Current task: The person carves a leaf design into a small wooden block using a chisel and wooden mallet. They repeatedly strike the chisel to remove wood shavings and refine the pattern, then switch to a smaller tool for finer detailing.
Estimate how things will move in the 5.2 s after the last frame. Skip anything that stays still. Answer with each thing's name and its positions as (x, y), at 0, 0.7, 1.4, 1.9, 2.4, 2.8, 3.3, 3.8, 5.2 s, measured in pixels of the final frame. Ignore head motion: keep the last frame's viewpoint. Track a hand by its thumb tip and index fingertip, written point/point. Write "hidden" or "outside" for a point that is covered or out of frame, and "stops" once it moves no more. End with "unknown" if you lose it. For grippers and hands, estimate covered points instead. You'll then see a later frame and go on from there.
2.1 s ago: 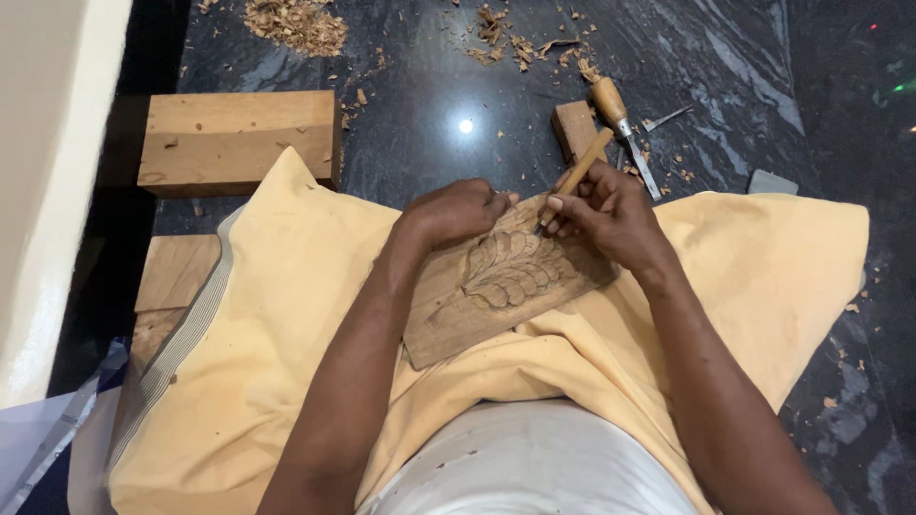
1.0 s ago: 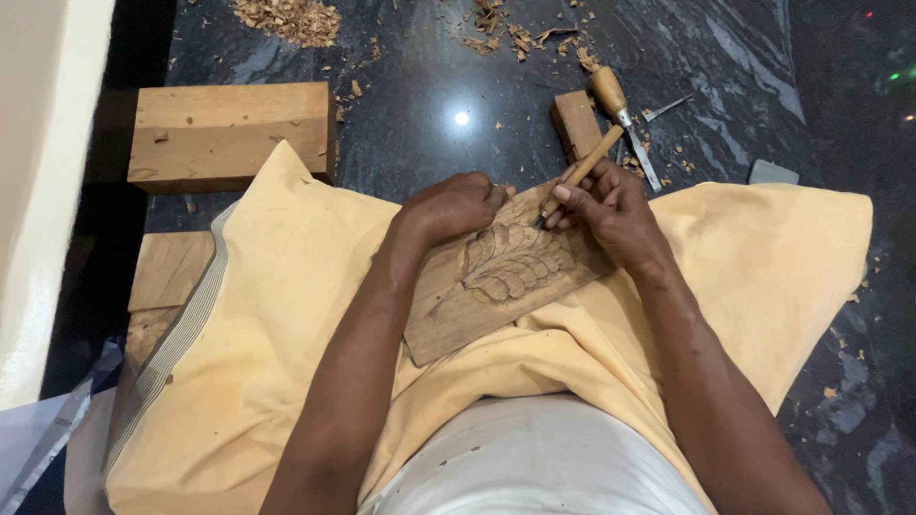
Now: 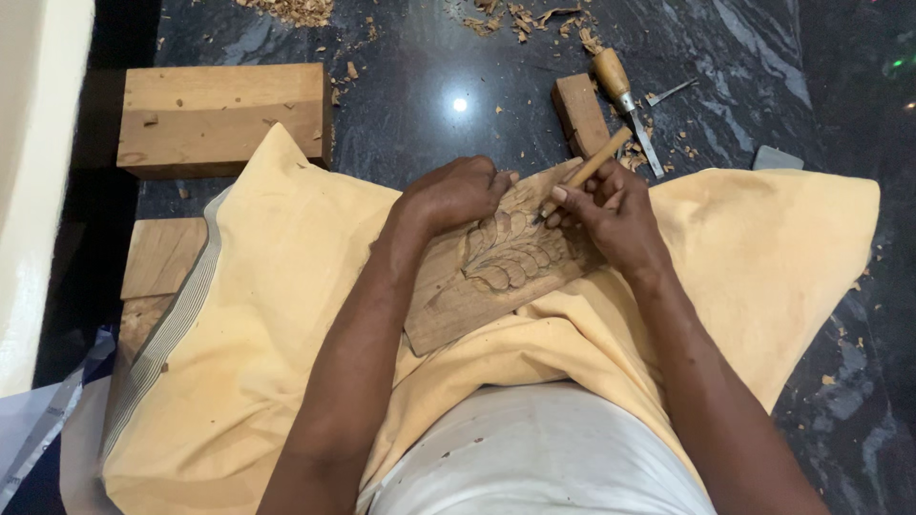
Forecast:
small gouge with thin wooden handle: (584, 173) (599, 215) (593, 234) (675, 218) (654, 239) (631, 250) (607, 254) (591, 250) (589, 257)
right hand: (558, 189)/(562, 182) (567, 215)/(563, 223) (565, 227)/(582, 235) (637, 206)/(645, 203) (652, 237)/(654, 238) (634, 245)/(627, 244) (594, 262)/(592, 239) (594, 267)/(569, 234) (585, 269)/(567, 245)

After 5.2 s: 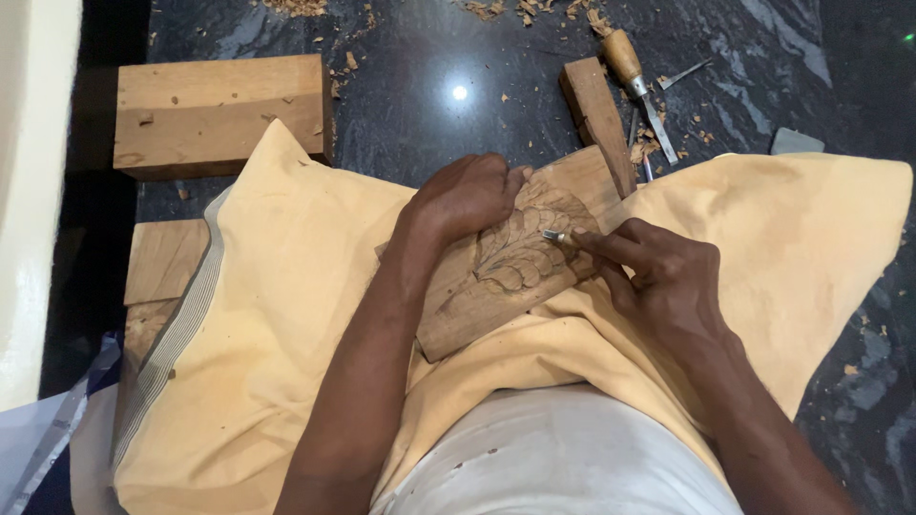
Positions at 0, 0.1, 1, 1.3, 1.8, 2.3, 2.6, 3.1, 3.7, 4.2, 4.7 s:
small gouge with thin wooden handle: (603, 249) (603, 248) (585, 260) (595, 264) (603, 258) (594, 267) (590, 271) (599, 265) (597, 269) (593, 270) (625, 256)
left hand: (527, 168)/(498, 203) (525, 169)/(497, 204) (526, 169)/(507, 196) (534, 173)/(505, 212) (540, 173)/(505, 218) (541, 176)/(514, 207) (539, 174)/(518, 201) (539, 175)/(507, 205) (545, 172)/(514, 202) (546, 175)/(520, 204) (546, 169)/(513, 199)
right hand: (599, 261)/(580, 236) (600, 261)/(581, 235) (577, 262)/(567, 241) (599, 268)/(578, 240) (603, 271)/(585, 244) (587, 268)/(576, 250) (589, 282)/(572, 250) (598, 275)/(583, 247) (594, 277)/(581, 251) (589, 280)/(578, 251) (617, 255)/(611, 237)

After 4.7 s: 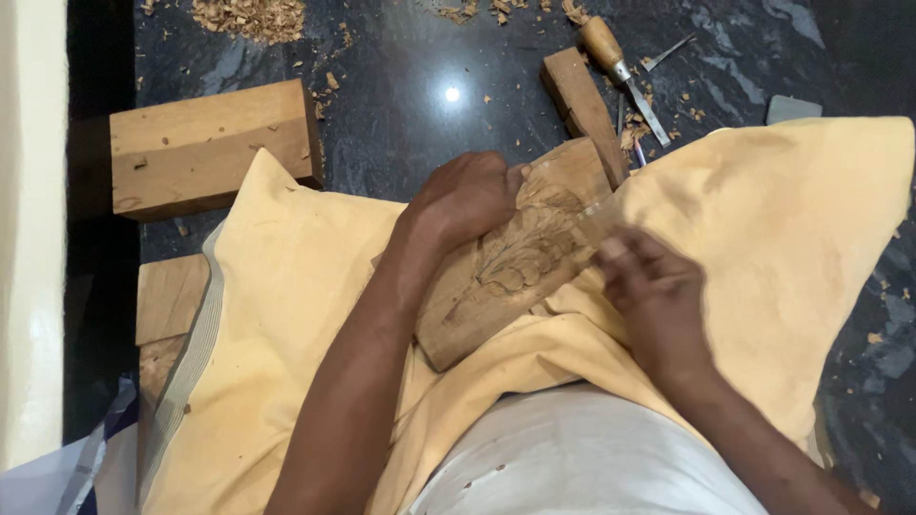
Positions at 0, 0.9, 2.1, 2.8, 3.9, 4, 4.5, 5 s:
wooden board with carved leaf: (499, 253) (475, 261) (469, 262) (470, 264) (465, 266) stops
small gouge with thin wooden handle: (618, 243) (553, 263) (541, 263) (557, 255) (554, 224) (550, 225) (578, 229) (561, 242)
left hand: (525, 166)/(498, 199) (501, 171)/(455, 214) (485, 173)/(467, 204) (483, 172)/(460, 208) (480, 176)/(465, 198) (482, 180)/(467, 200) (477, 180)/(459, 212) (484, 176)/(462, 212)
right hand: (609, 243)/(602, 225) (558, 273)/(536, 244) (540, 268)/(524, 244) (547, 260)/(532, 237) (551, 240)/(538, 225) (549, 239)/(534, 222) (576, 241)/(556, 212) (554, 248)/(539, 224)

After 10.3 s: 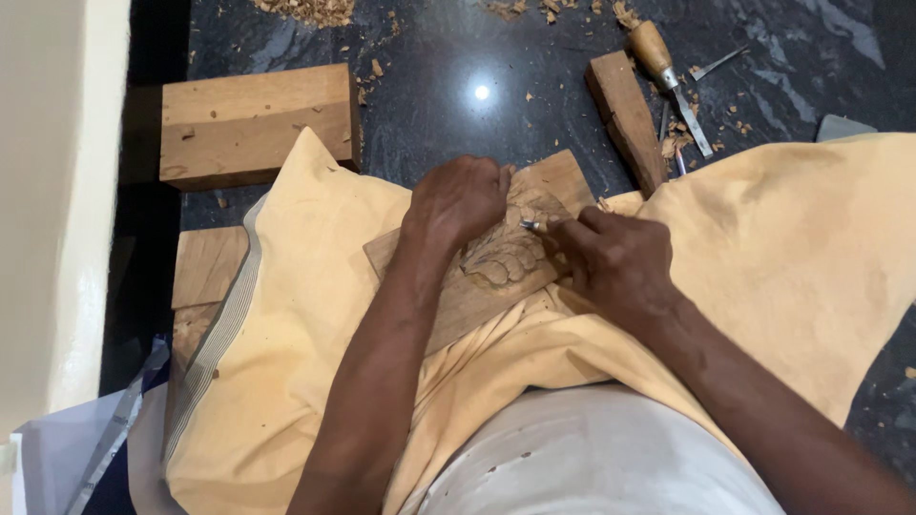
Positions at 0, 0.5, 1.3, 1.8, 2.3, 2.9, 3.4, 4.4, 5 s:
wooden board with carved leaf: (487, 253) (489, 254) (492, 254) (486, 252) (492, 248) (509, 252) (506, 249) stops
small gouge with thin wooden handle: (572, 237) (608, 211) (585, 230) (578, 223) (603, 215) (624, 192) (660, 189) (594, 189) (591, 185)
left hand: (510, 167)/(490, 200) (510, 165)/(488, 197) (505, 175)/(484, 202) (489, 190)/(479, 214) (492, 179)/(474, 201) (499, 185)/(490, 200) (506, 167)/(481, 184) (502, 170)/(478, 196) (501, 168)/(488, 185)
right hand: (554, 239)/(551, 226) (600, 211)/(600, 193) (567, 228)/(562, 221) (571, 233)/(555, 216) (599, 217)/(594, 199) (626, 199)/(631, 170) (661, 194)/(670, 186) (559, 185)/(562, 192) (557, 187)/(558, 189)

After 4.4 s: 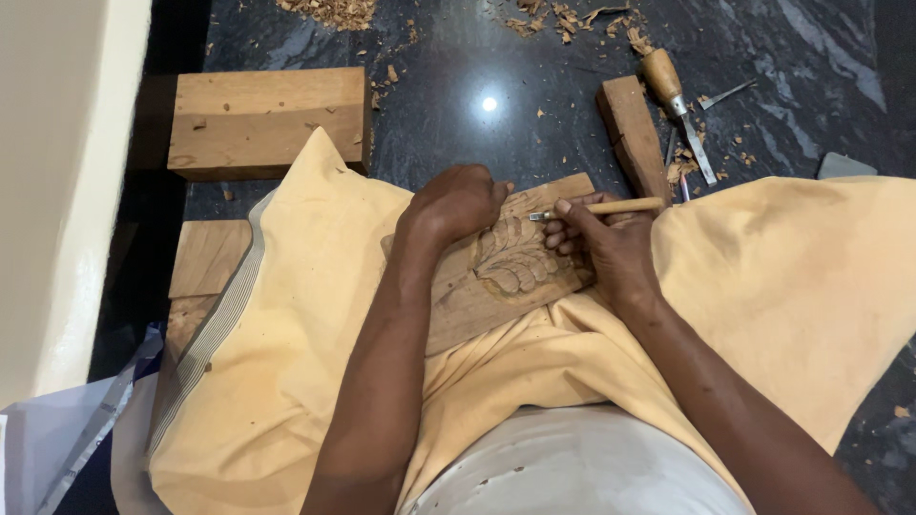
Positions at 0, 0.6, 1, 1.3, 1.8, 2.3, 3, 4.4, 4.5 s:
small gouge with thin wooden handle: (595, 209) (593, 205) (588, 202) (584, 202) (587, 199) (582, 203) (575, 195) (564, 177) (566, 180)
left hand: (508, 185)/(483, 208) (508, 183)/(494, 198) (506, 183)/(495, 200) (505, 181)/(492, 200) (489, 189)/(471, 214) (491, 192)/(473, 221) stops
right hand: (562, 203)/(564, 209) (560, 204)/(561, 207) (558, 204)/(557, 207) (549, 208)/(548, 209) (558, 196)/(554, 204) (551, 200)/(546, 208) (547, 202)/(543, 205) (536, 191)/(533, 194) (542, 190)/(536, 196)

